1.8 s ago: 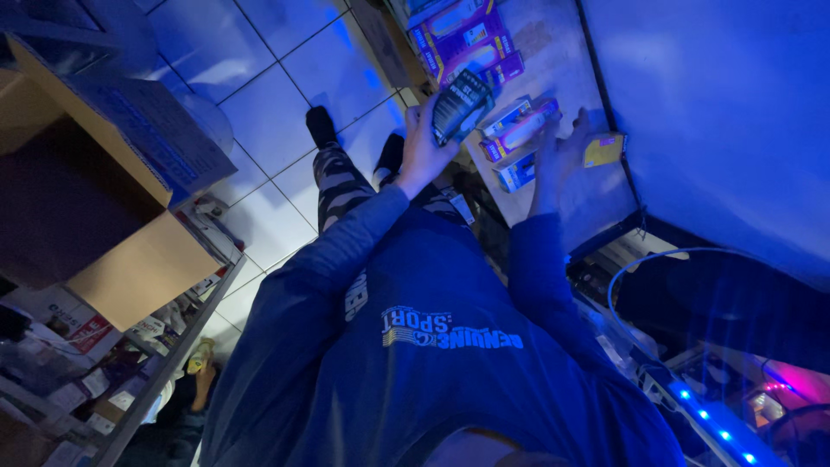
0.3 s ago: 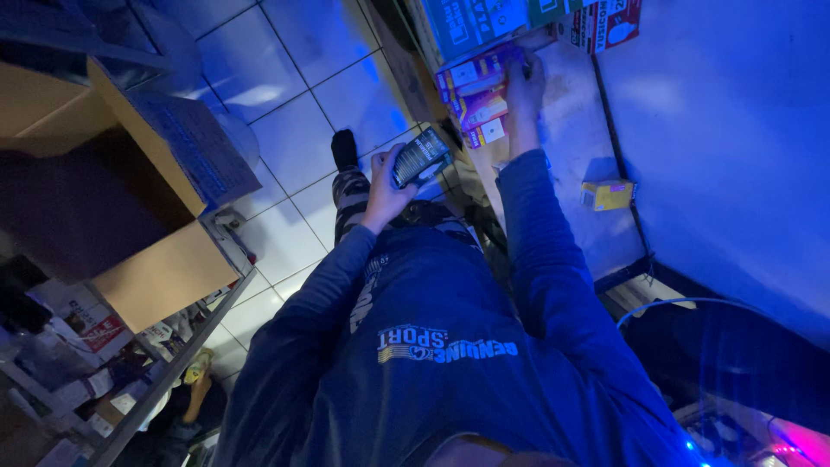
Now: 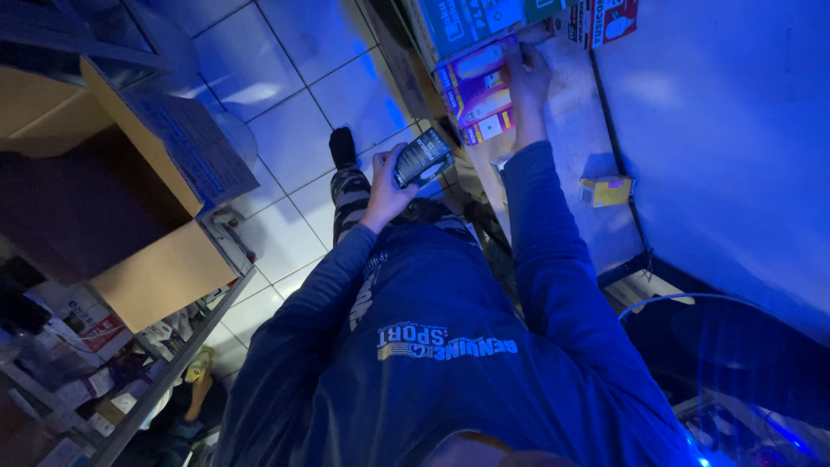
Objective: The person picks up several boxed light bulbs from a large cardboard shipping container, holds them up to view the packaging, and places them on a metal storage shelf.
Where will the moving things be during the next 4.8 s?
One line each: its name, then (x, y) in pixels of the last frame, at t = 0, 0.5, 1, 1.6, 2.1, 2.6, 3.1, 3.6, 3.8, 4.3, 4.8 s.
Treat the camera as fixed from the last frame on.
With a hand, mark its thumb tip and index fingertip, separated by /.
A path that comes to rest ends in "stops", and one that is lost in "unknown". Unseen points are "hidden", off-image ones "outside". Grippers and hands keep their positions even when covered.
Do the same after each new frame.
dark green LED bulb box: (423, 158) (472, 151) (488, 146) (524, 132) (486, 129) (485, 132) (486, 135) (483, 127) (494, 131) (500, 101) (492, 92)
left hand: (414, 185)/(403, 143) (459, 178)/(446, 132) (468, 171)/(458, 129) (484, 157)/(463, 117) (471, 148)/(457, 126) (469, 151)/(455, 130) (470, 154)/(458, 137) (471, 147)/(456, 124) (482, 145)/(467, 120) (440, 123)/(438, 110) (448, 90)/(471, 79)
right hand: (514, 51)/(513, 52) (477, 167)/(494, 134) (505, 148)/(520, 126) (543, 139)/(547, 118) (607, 24)/(608, 4) (621, 37)/(598, 19) (594, 29)/(565, 21) (552, 91)/(560, 67) (516, 123)/(523, 98) (521, 92)/(532, 73) (540, 60)/(518, 57)

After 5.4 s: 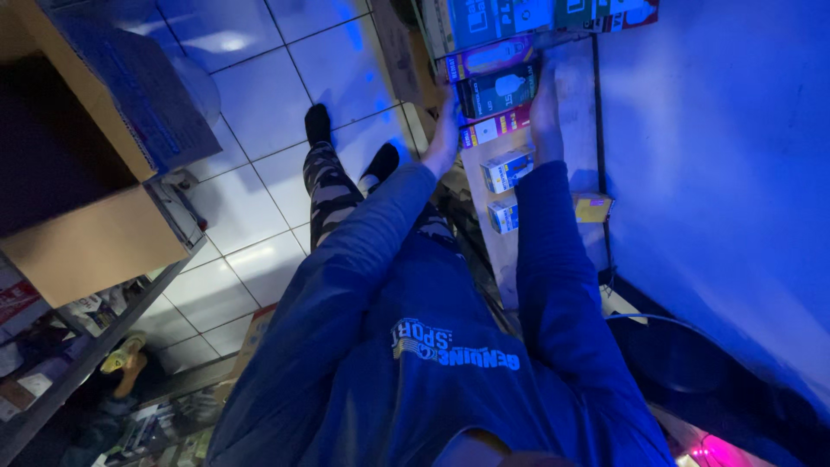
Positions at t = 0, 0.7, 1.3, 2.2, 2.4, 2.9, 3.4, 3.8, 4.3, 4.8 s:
left hand: (449, 86)/(475, 82) (374, 116)/(384, 118) (333, 79)/(354, 63) outside outside outside outside outside outside outside
right hand: (553, 67)/(539, 54) (556, 147)/(552, 120) (398, 126)/(397, 97) outside outside outside outside outside outside outside

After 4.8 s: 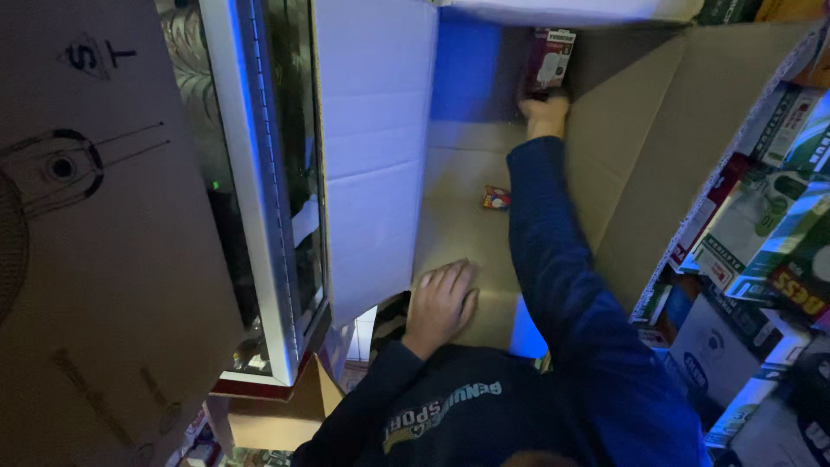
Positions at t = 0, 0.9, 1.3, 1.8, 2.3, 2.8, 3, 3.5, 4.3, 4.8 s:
white, green and red Yusicom bulb box: (551, 60) (480, 144) (479, 134) (486, 166) (468, 220) (439, 315) (462, 349) (523, 417) (484, 442) (469, 437)
red and white Skem bulb box: (536, 88) (486, 193) (483, 190) (482, 225) (456, 316) (419, 432) outside outside outside outside
small blue and orange Bess bulb box: (495, 198) (495, 198) hidden hidden hidden (489, 464) outside outside outside outside
left hand: (475, 292)/(472, 262) (450, 158)/(475, 153) (445, 158)/(478, 158) (445, 182)/(482, 187) (415, 274)/(466, 276) (378, 409)/(427, 414) (399, 445)/(449, 447) outside outside outside
right hand: (539, 70)/(544, 60) (495, 163)/(501, 126) (520, 124)/(516, 120) (463, 176)/(460, 172) (463, 194)/(461, 178) outside/(506, 454) outside outside outside outside

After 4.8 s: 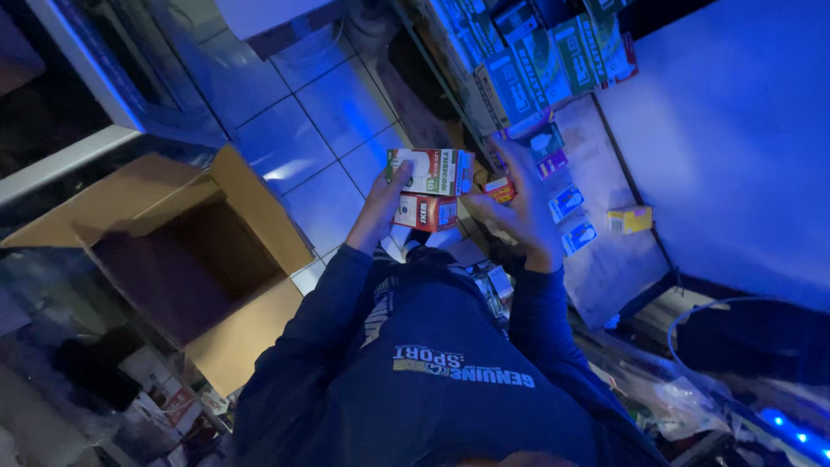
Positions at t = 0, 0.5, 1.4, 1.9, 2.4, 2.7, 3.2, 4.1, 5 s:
dark green LED bulb box: (543, 141) (543, 141) (543, 141) (543, 141) (543, 141) (547, 146) (573, 157) (581, 175) (576, 169)
white, green and red Yusicom bulb box: (431, 171) (479, 184) (551, 179) (549, 180) (519, 170) (518, 173) (514, 170) (549, 146) (549, 146)
red and white Skem bulb box: (425, 211) (455, 224) (511, 227) (522, 231) (498, 223) (500, 224) (495, 221) (524, 199) (515, 225)
small blue and orange Bess bulb box: (501, 189) (530, 205) (592, 188) (575, 209) (575, 168) hidden hidden hidden hidden
left hand: (404, 163)/(416, 165) (456, 174)/(463, 172) (520, 201)/(501, 158) (525, 209)/(509, 171) (496, 200)/(473, 171) (498, 201)/(475, 172) (494, 198)/(470, 171) (528, 181)/(512, 144) (521, 202)/(498, 169)
right hand: (474, 198)/(499, 142) (501, 216)/(520, 169) (576, 201)/(581, 162) (578, 176)/(568, 163) (560, 173)/(580, 131) (545, 168)/(553, 123) (574, 170)/(586, 134) (575, 191)/(586, 153) (559, 195)/(588, 148)

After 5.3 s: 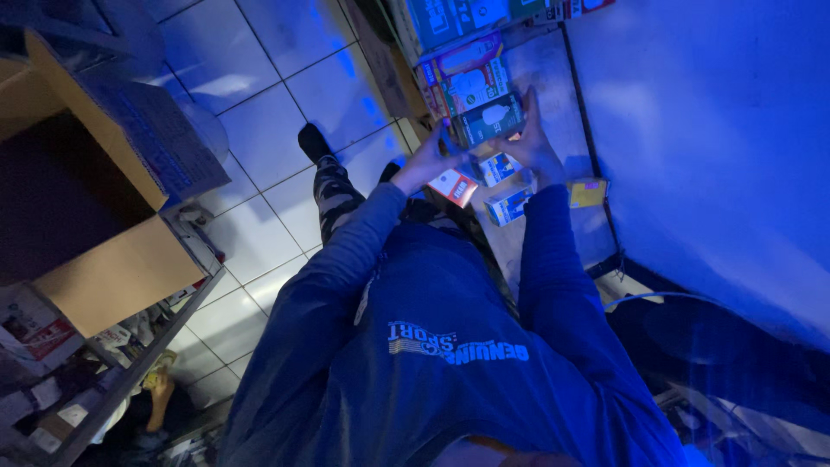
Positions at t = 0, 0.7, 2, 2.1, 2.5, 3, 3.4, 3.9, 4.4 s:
red and white Skem bulb box: (453, 187) (458, 193) (432, 128) (435, 123) (447, 133) (471, 65) (469, 57) (465, 69) (471, 69)
small blue and orange Bess bulb box: hidden (505, 140) (499, 138) (492, 146) (472, 168) (503, 107) (499, 102) hidden hidden
left hand: (467, 160)/(449, 116) (471, 165)/(452, 127) (408, 111)/(430, 115) (410, 116)/(423, 112) (440, 137)/(434, 115) (454, 125)/(426, 80) (463, 105)/(426, 66) (451, 84)/(429, 61) (450, 80)/(438, 60)
right hand: (492, 142)/(534, 87) (487, 148)/(515, 98) (523, 112)/(507, 102) (512, 119)/(500, 103) (467, 132)/(471, 104) (503, 60)/(513, 51) (497, 50)/(506, 54) (485, 68)/(489, 57) (498, 64)/(503, 63)

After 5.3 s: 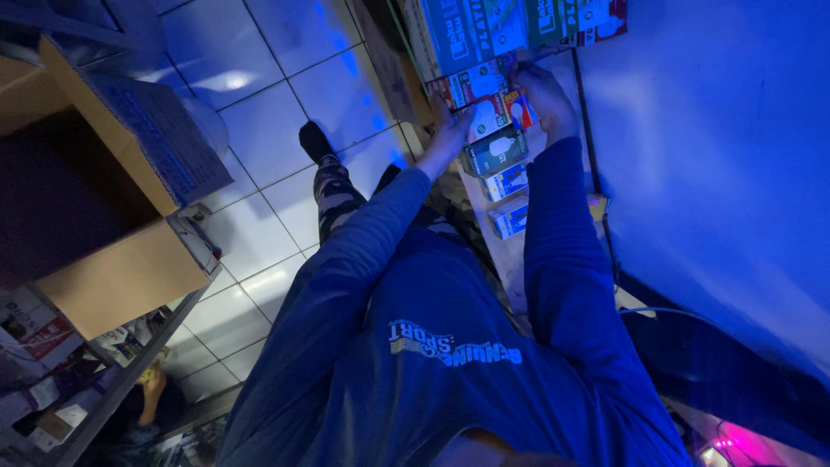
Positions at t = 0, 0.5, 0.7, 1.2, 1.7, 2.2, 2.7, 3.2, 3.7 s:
small blue and orange Bess bulb box: (520, 108) (517, 131) (499, 139) (485, 116) (517, 131) (540, 170) (555, 206) (538, 199) (523, 203)
left hand: (472, 108)/(436, 85) (455, 136)/(421, 118) (487, 162)/(475, 130) (462, 147)/(443, 117) (464, 158)/(451, 128) (468, 180)/(468, 157) (470, 216)/(471, 195) (467, 211)/(466, 188) (430, 161)/(431, 134)
right hand: (517, 77)/(508, 72) (522, 118)/(521, 100) (528, 120)/(510, 109) (498, 114)/(507, 101) (533, 139)/(543, 121) (548, 182)/(566, 167) (541, 198)/(568, 190) (541, 192)/(576, 181) (436, 156)/(437, 139)

